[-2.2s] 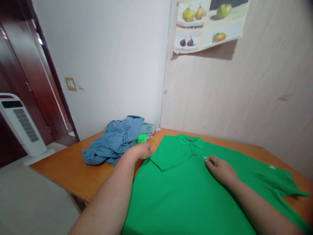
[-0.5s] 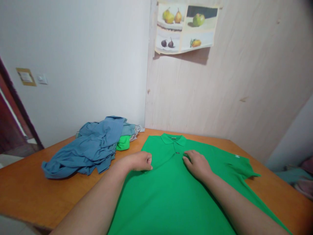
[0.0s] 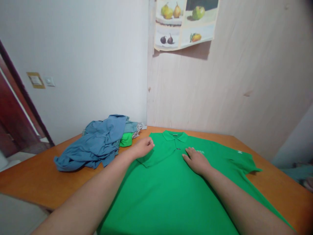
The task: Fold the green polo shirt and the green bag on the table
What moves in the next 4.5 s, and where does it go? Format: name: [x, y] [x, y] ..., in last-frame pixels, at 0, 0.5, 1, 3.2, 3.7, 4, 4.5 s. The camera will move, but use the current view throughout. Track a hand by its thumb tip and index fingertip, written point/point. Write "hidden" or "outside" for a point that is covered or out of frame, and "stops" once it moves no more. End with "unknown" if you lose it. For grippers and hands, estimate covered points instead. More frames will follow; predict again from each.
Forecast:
green polo shirt: [172, 184] [173, 182] [173, 182] [181, 180] stops
left hand: [154, 147]/[153, 149] [160, 158]/[157, 148] [176, 158]/[174, 149] unknown
right hand: [183, 156]/[186, 150] [183, 156]/[185, 150] [183, 156]/[185, 150] [243, 144]/[245, 148] [220, 134]/[220, 136] [197, 148]/[196, 149] [196, 147]/[195, 149]

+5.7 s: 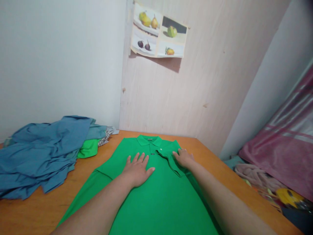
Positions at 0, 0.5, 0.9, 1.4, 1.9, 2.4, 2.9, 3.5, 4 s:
right hand: [173, 152]/[178, 149] [171, 147]/[176, 147] [169, 146]/[174, 146] [168, 146]/[172, 143] [160, 149]/[164, 146] [157, 151]/[164, 146] unknown

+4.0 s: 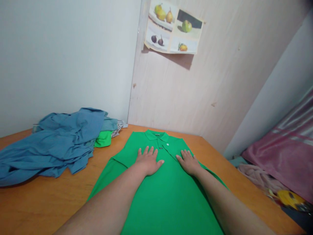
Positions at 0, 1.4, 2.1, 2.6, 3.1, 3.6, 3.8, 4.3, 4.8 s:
right hand: [177, 156]/[181, 151] [166, 150]/[170, 144] [165, 145]/[170, 142] [171, 140]/[179, 139] [172, 146]/[178, 143] [178, 155]/[183, 150] [178, 157]/[182, 151] unknown

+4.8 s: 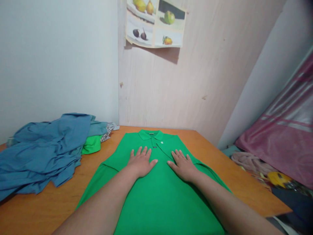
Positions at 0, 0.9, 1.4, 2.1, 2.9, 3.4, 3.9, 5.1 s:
green polo shirt: [156, 179] [156, 179] [156, 179] [157, 173] [160, 189] [164, 180] [163, 171] [156, 160]
left hand: [158, 160]/[151, 150] [135, 170]/[132, 158] outside outside outside [60, 210]/[64, 195] [95, 152]/[91, 153] [120, 131]/[118, 131]
right hand: [168, 162]/[172, 152] [182, 179]/[183, 165] [218, 195]/[209, 190] outside/[226, 225] [273, 233]/[260, 219] [251, 171]/[255, 171] [222, 148]/[223, 147] [185, 132]/[184, 131]

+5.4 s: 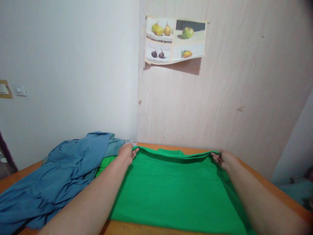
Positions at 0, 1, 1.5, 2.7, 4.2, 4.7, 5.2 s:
green polo shirt: [176, 187] [176, 184] [177, 187] [176, 232] [172, 210] [172, 214] [173, 216]
right hand: [217, 152]/[217, 149] [205, 153]/[204, 153] [190, 163]/[193, 159] [216, 179]/[214, 171] [197, 170]/[197, 171] [195, 173]/[194, 174] [183, 171]/[181, 168]

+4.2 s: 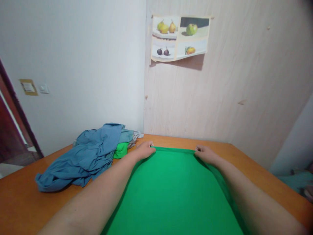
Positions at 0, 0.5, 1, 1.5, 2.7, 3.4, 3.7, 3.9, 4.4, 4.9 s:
right hand: [196, 155]/[196, 156] [195, 158]/[194, 159] [184, 155]/[182, 153] [177, 163]/[178, 156] [202, 154]/[209, 152] [176, 164]/[179, 155] unknown

